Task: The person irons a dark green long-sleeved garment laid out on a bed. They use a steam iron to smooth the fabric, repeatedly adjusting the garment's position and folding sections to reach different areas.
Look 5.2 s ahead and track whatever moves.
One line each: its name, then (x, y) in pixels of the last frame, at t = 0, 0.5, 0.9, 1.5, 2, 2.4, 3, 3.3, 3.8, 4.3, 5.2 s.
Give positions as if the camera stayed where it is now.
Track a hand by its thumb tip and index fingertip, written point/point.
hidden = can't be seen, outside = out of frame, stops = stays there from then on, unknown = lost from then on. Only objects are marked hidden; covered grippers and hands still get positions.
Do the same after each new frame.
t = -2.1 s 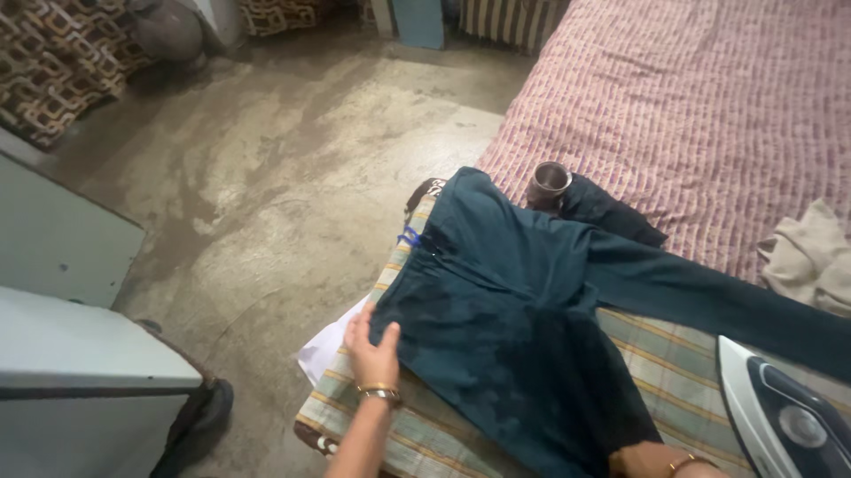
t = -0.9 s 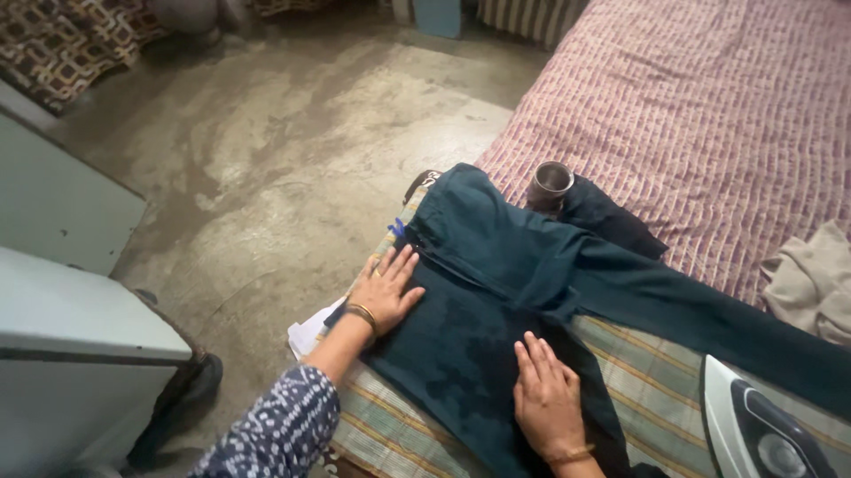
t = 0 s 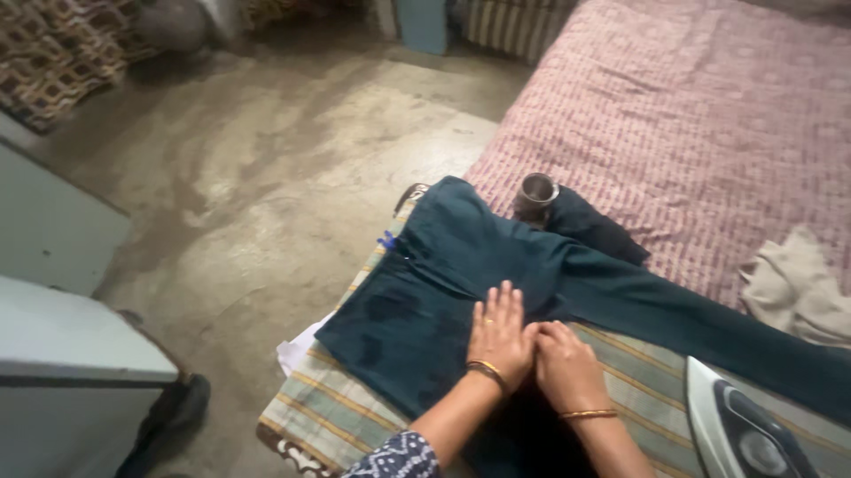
white and black steam iron: (742, 428) outside (713, 411) (447, 353) (411, 339) (385, 325) (368, 337) (371, 332) (360, 322) (353, 335) (323, 347)
left hand: (535, 325)/(515, 288) (751, 429)/(747, 375) (628, 327)/(623, 283) (404, 319)/(409, 295) (393, 304)/(405, 289) (380, 290)/(386, 276) (389, 283)/(399, 283) (385, 282)/(394, 285) (366, 328)/(353, 330) (326, 328)/(325, 320) (305, 326)/(278, 315)
right hand: (541, 344)/(538, 336) (767, 443)/(766, 421) (694, 362)/(708, 340) (455, 314)/(458, 298) (429, 314)/(438, 298) (401, 293)/(419, 284) (391, 303)/(413, 304) (389, 298)/(408, 297) (368, 302)/(373, 286) (353, 319)/(355, 303) (316, 327)/(321, 311)

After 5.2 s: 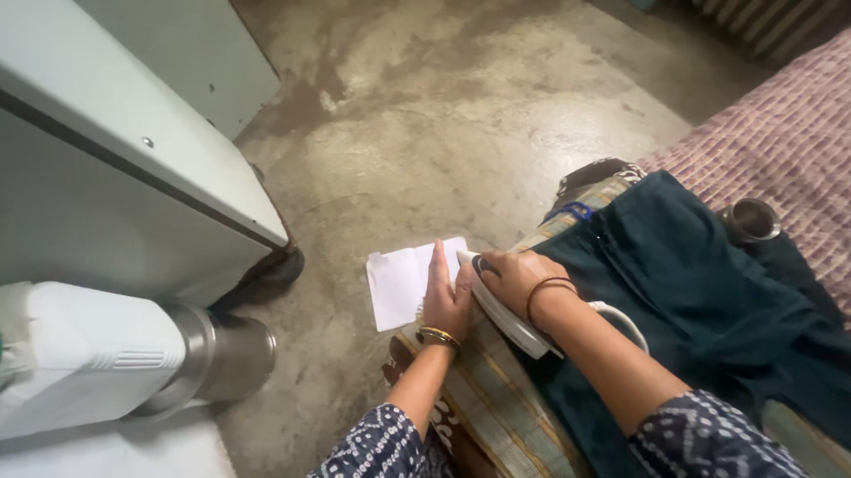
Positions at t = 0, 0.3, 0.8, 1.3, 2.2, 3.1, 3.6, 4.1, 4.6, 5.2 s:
white and black steam iron: (511, 304) (557, 326) (580, 302) (594, 280) (618, 321) (672, 391) (634, 321) (675, 470) outside (686, 442)
left hand: (466, 266)/(436, 242) (475, 268)/(459, 247) (479, 264)/(471, 267) (483, 270)/(475, 274) (551, 262)/(569, 257) (604, 298)/(632, 270) (581, 268)/(610, 241) (591, 288)/(625, 261) (651, 414)/(678, 371) (631, 381)/(653, 333)
right hand: (485, 275)/(485, 258) (528, 292)/(528, 274) (560, 268)/(560, 250) (586, 248)/(589, 228) (618, 289)/(625, 273) (676, 354)/(688, 342) (629, 291)/(639, 278) (699, 448)/(722, 441) (737, 451)/(762, 461) (733, 410)/(758, 419)

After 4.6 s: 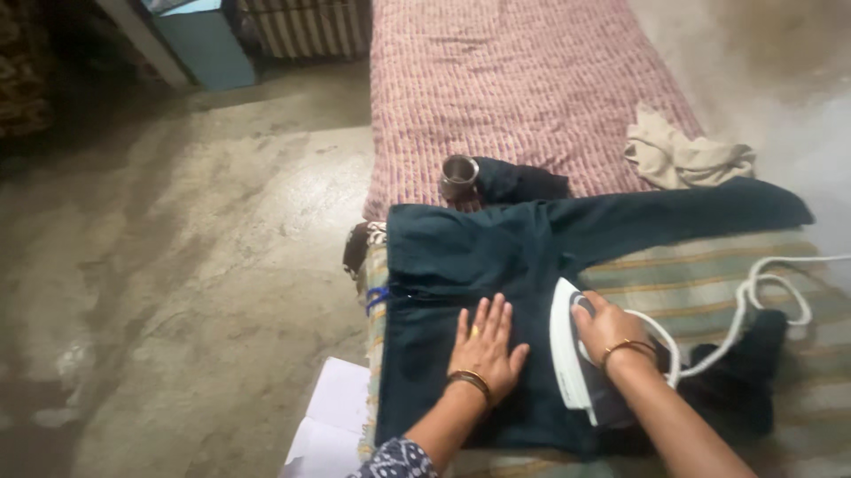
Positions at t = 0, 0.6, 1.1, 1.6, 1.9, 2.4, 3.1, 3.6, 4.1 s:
white and black steam iron: (582, 352) (554, 335) (518, 383) (514, 422) (476, 410) (565, 412) (561, 445) (486, 445) (547, 365)
left hand: (526, 348)/(505, 302) (495, 345)/(469, 299) (457, 354)/(436, 314) (445, 346)/(429, 311) (393, 366)/(369, 358) (387, 374)/(380, 384) (366, 382)/(371, 396) (354, 360)/(362, 365) (462, 364)/(432, 320)
right hand: (573, 306)/(585, 291) (546, 291)/(558, 275) (511, 342)/(525, 326) (497, 403)/(494, 371) (452, 408)/(448, 381) (541, 415)/(527, 384) (537, 452)/(521, 418) (463, 448)/(451, 412) (530, 326)/(546, 309)

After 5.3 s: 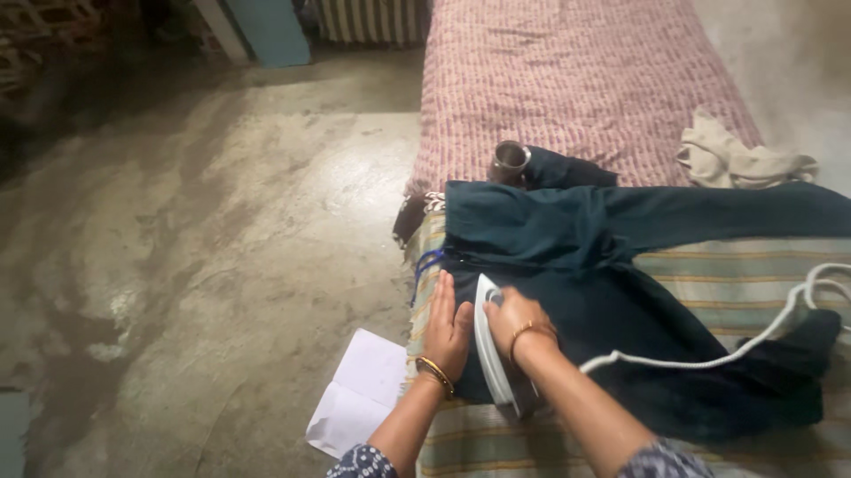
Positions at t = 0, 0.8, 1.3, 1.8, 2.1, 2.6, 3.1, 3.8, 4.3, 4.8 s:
white and black steam iron: (500, 345) (489, 321) (545, 342) (566, 352) (573, 347) (603, 359) (629, 364) (642, 364) (632, 354) (601, 343)
left hand: (467, 305)/(448, 275) (455, 295)/(444, 269) (501, 292)/(495, 268) (517, 308)/(496, 270) (518, 308)/(495, 270) (562, 316)/(552, 276) (566, 324)/(546, 284) (564, 330)/(545, 291) (563, 327)/(545, 290) (547, 321)/(525, 279)
right hand: (487, 304)/(501, 296) (471, 283)/(490, 273) (536, 302)/(552, 294) (559, 309)/(574, 302) (568, 306)/(582, 298) (600, 316)/(617, 310) (625, 324)/(639, 318) (637, 317)/(652, 311) (628, 309)/(642, 301) (591, 302)/(602, 292)

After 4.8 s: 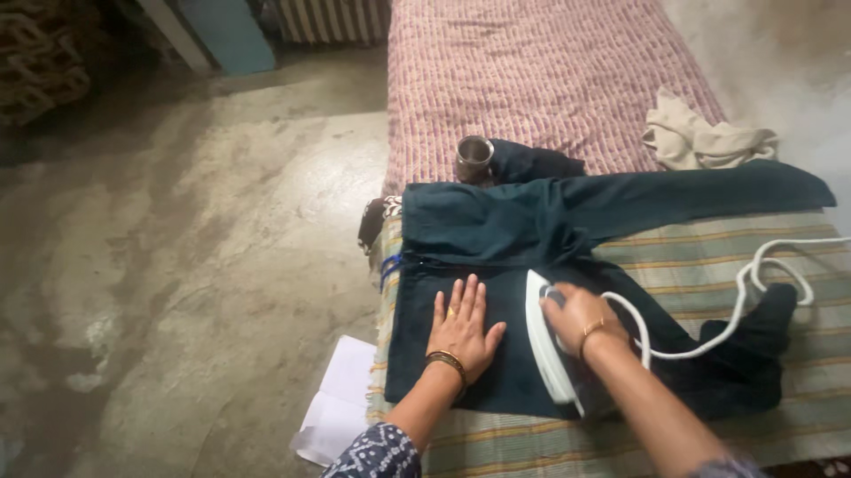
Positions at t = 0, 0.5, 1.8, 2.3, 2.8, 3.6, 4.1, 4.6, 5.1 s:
dark green trousers: (556, 259) (556, 259) (551, 258) (458, 252) (469, 252) (478, 262) stops
white and black steam iron: (558, 341) (530, 343) (594, 351) (682, 300) (737, 251) (709, 274) (606, 272) (646, 285) (704, 282)
left hand: (503, 324)/(480, 283) (475, 319)/(448, 283) (410, 282)/(411, 261) (313, 243)/(292, 209) (517, 342)/(499, 306) (557, 334)/(546, 312) (575, 302)/(578, 286) (659, 279)/(684, 257) (731, 268)/(742, 263)
right hand: (545, 301)/(558, 288) (512, 309)/(524, 292) (587, 317)/(596, 297) (661, 270)/(663, 240) (719, 244)/(705, 216) (695, 269)/(680, 243) (597, 250)/(598, 233) (816, 293)/(801, 288) outside/(850, 311)

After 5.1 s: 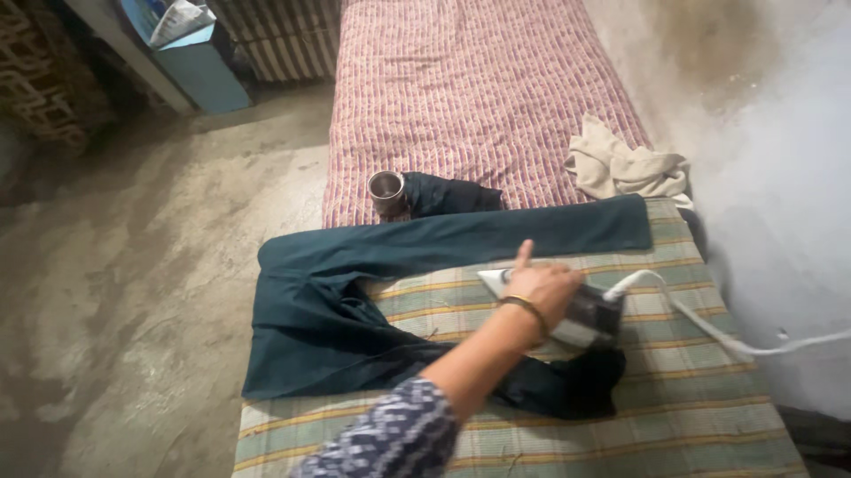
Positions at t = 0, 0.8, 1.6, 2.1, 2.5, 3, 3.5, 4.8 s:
dark green trousers: (343, 295) (336, 288) (320, 306) (334, 301) (345, 299) (354, 294) (350, 285) (355, 291)
white and black steam iron: (558, 303) (579, 294) stops
left hand: (561, 290)/(575, 285) (380, 369)/(374, 332) (352, 462)/(369, 445) (342, 458)/(367, 448) (383, 443)/(388, 430) (375, 233)/(371, 233) (367, 266)/(354, 269) (370, 314)/(371, 293)
right hand: (685, 337)/(683, 328) (472, 361)/(472, 333) (507, 401)/(515, 393) (567, 433)/(598, 424) (601, 451)/(616, 429) (469, 371)/(485, 375) (417, 329)/(430, 321) (523, 439)/(531, 443)

